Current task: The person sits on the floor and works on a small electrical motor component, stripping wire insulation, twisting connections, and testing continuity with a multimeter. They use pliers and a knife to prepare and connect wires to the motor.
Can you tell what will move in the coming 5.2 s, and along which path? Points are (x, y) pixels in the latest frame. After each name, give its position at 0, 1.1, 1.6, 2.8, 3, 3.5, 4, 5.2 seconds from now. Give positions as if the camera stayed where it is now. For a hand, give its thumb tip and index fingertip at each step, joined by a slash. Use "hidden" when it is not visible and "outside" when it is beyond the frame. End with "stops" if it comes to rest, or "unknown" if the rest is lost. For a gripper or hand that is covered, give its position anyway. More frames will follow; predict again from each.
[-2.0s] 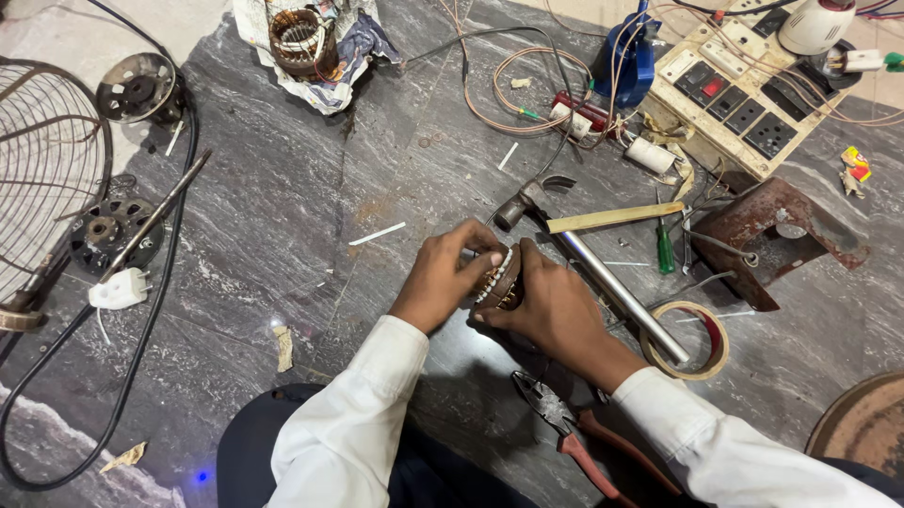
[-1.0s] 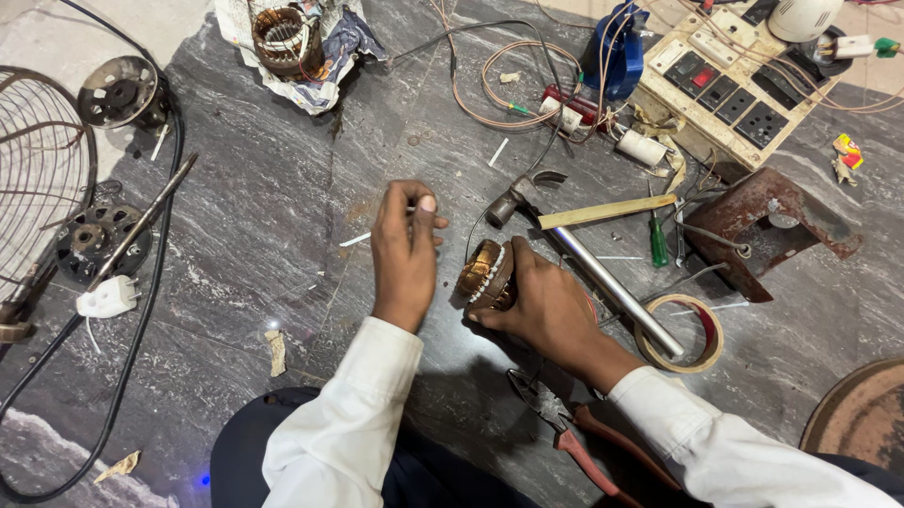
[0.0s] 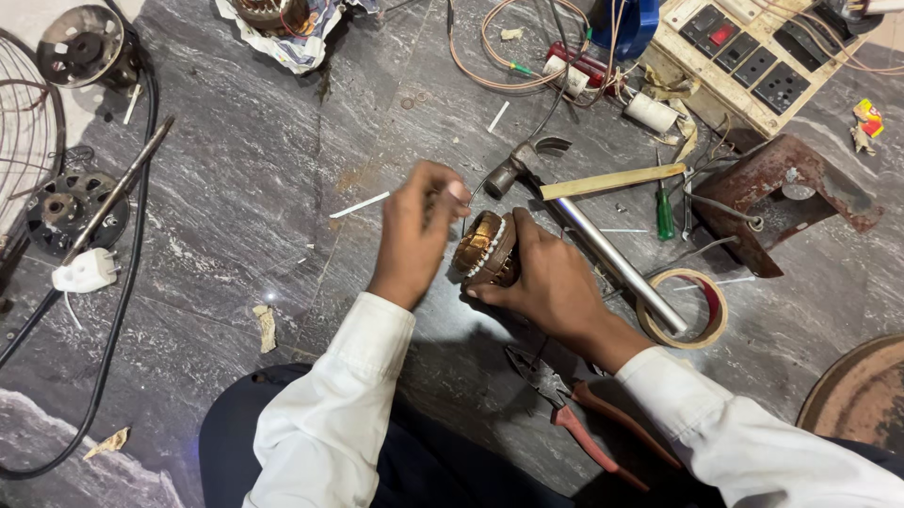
left hand: (458, 182)/(462, 182) (497, 237)/(487, 219) (483, 213)/(478, 209) (488, 220)/(480, 218) (475, 197)/(466, 198) (490, 238)/(493, 220) (490, 232)/(492, 226) (471, 200)/(473, 200)

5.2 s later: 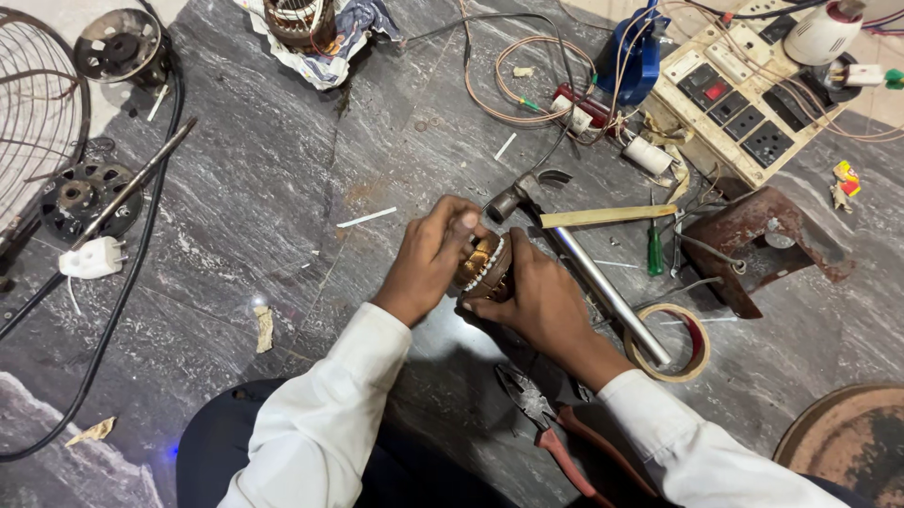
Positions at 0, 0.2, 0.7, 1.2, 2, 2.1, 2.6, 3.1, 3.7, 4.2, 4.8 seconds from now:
copper-wound motor stator with lead wires: (486, 267) (486, 267) (486, 266) (484, 265) (502, 246) (501, 235) (493, 248) (482, 258) (493, 280) (505, 284) (503, 292)
left hand: (474, 217)/(476, 218) (482, 229)/(484, 221) (489, 244)/(484, 233) (478, 219)/(473, 222) (487, 212)/(494, 220) (483, 210)/(494, 208) (483, 213)/(481, 208) (478, 211)/(475, 218) (500, 236)/(501, 236) (507, 245)/(507, 242) (511, 252)/(512, 249)
right hand: (470, 311)/(520, 226) (468, 309)/(521, 225) (469, 308)/(521, 224) (467, 309)/(520, 224) (485, 293)/(527, 202) (492, 287)/(528, 177) (489, 309)/(488, 153) (468, 318)/(489, 189) (523, 225)/(513, 197) (577, 188)/(567, 177) (574, 195)/(567, 191)

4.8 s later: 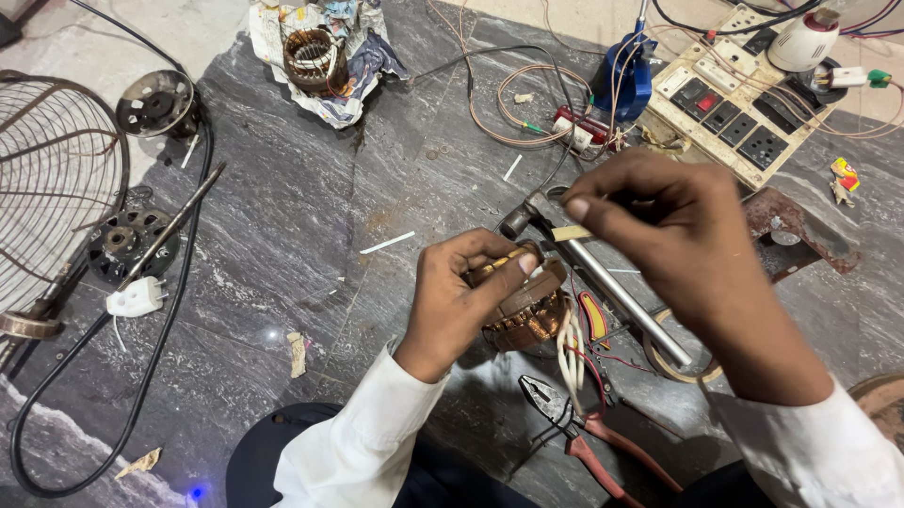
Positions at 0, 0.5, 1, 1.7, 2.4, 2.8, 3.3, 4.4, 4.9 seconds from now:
copper-wound motor stator with lead wires: (523, 302) (483, 304) (467, 294) (487, 302) (501, 312) (506, 317) (504, 316) (501, 311) (499, 308)
left hand: (528, 265)/(528, 262) (502, 270)/(494, 277) (481, 257)/(473, 267) (490, 249)/(498, 265) (494, 254)/(499, 265) (500, 260)/(511, 272) (498, 257)/(508, 273) (494, 250)/(501, 263) (494, 247)/(507, 264)
right hand: (581, 208)/(574, 206) (533, 254)/(531, 247) (524, 263)/(524, 254) (513, 250)/(510, 246) (532, 231)/(527, 230) (515, 256)/(513, 251) (524, 249)/(529, 237) (525, 242)/(525, 237) (527, 239)/(525, 233)

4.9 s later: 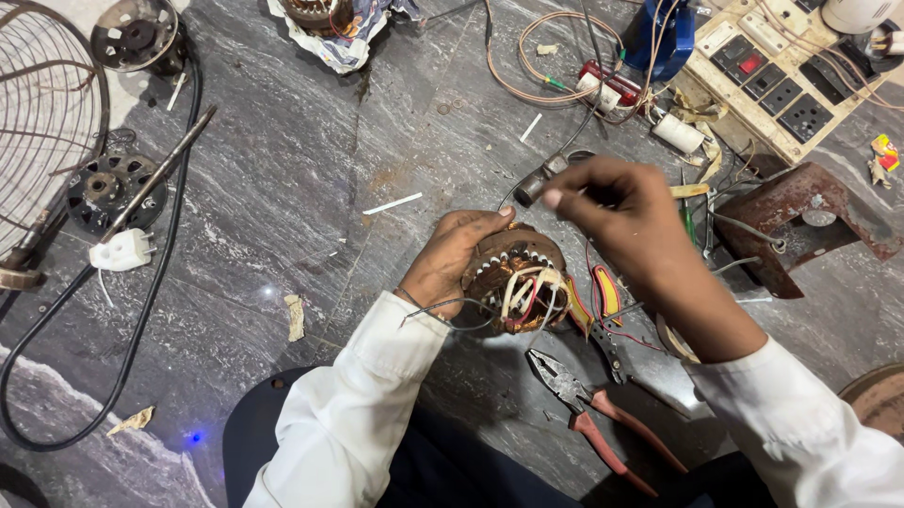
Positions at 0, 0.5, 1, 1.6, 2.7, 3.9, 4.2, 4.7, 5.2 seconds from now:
copper-wound motor stator with lead wires: (514, 278) (510, 274) (506, 266) (503, 266) (447, 269) (439, 275) stops
flat wooden stick: (686, 190) (686, 190) (686, 190) (686, 190) (686, 190) (686, 190) (686, 190) (686, 190) (636, 200)
left hand: (509, 210)/(522, 229) (498, 205)/(527, 225) (489, 197)/(506, 215) (490, 198)/(509, 218) (455, 217)/(455, 226) (368, 183)/(371, 179) (201, 256)/(207, 240) (588, 430)/(578, 416) (570, 344)/(564, 342)
right hand: (550, 202)/(547, 195) (537, 286)/(524, 267) (574, 272)/(568, 257) (570, 237)/(541, 224) (568, 315)/(568, 312) (517, 327)/(521, 298) (510, 322)/(515, 315) (658, 271)/(650, 255) (608, 247)/(612, 201)

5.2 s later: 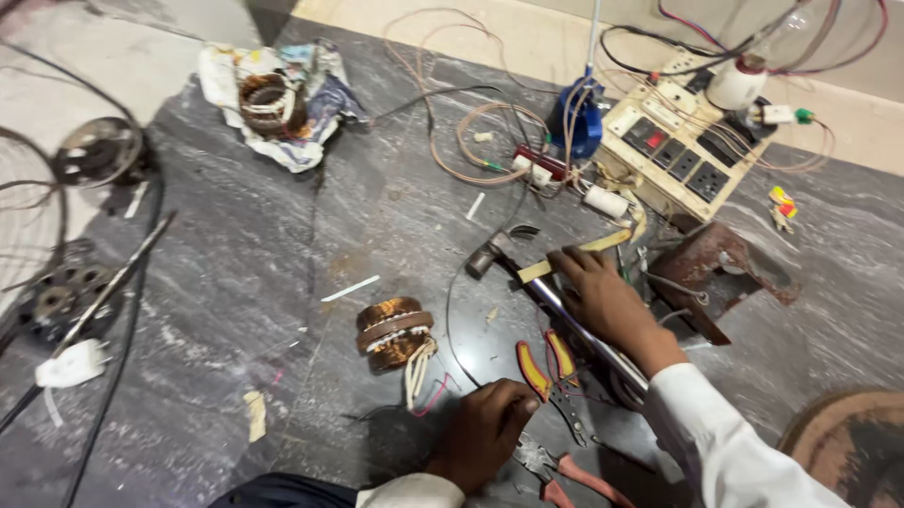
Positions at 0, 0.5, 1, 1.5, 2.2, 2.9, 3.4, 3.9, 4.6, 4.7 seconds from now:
flat wooden stick: (573, 257) (577, 246) (579, 238) stops
left hand: (532, 399)/(528, 397) (473, 461)/(470, 452) (472, 485)/(464, 474) (502, 499)/(478, 482) (510, 477)/(496, 467) (550, 461)/(547, 448) (537, 446)/(520, 440) (524, 448)/(511, 431) (471, 447)/(455, 448) (479, 447)/(464, 450)
right hand: (564, 293)/(562, 250) (643, 266)/(656, 242) (534, 462)/(536, 431) (546, 471)/(552, 441) (530, 433)/(532, 381) (565, 405)/(550, 372) (538, 415)/(544, 383) (589, 443)/(579, 406) (709, 442)/(693, 413) (683, 480)/(674, 461)

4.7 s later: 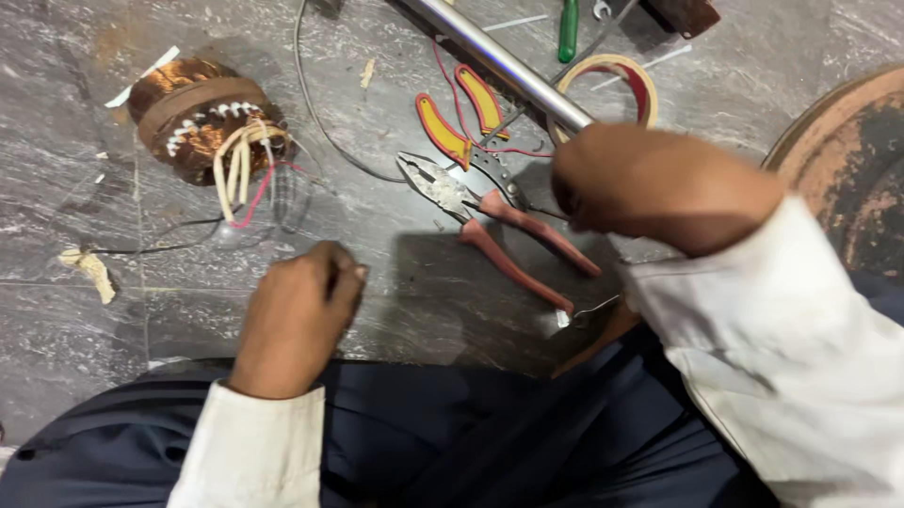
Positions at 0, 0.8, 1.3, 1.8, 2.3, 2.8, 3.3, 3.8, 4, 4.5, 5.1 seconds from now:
copper-wound motor stator with lead wires: (202, 120) (202, 120) (202, 120) (202, 120) (202, 120) (227, 181) (256, 172) (259, 185) stops
red-handled pliers: (476, 216) (460, 188) (443, 185) (435, 200) (407, 215) stops
small whitish piece of sandpaper: hidden hidden hidden hidden hidden (266, 93) (238, 100) (221, 107) (218, 109) (207, 112) (226, 108)
left hand: (356, 266)/(345, 275) (379, 270)/(364, 262) (381, 268)/(362, 263) (395, 262)/(374, 261) (403, 301)/(387, 292) (96, 111)/(72, 59) (181, 121)/(189, 107) (197, 116)/(202, 107) (201, 118)/(204, 107) (198, 121)/(203, 110) (202, 118)/(210, 125)
right hand: (582, 224)/(575, 206) (555, 270)/(573, 256) (552, 258)/(561, 243) (553, 260)/(553, 241) (589, 234)/(604, 222) (278, 99)/(275, 91) (254, 106)/(251, 108) (239, 114)/(231, 112) (233, 117)/(227, 115) (222, 120)/(212, 118) (236, 108)/(232, 104)

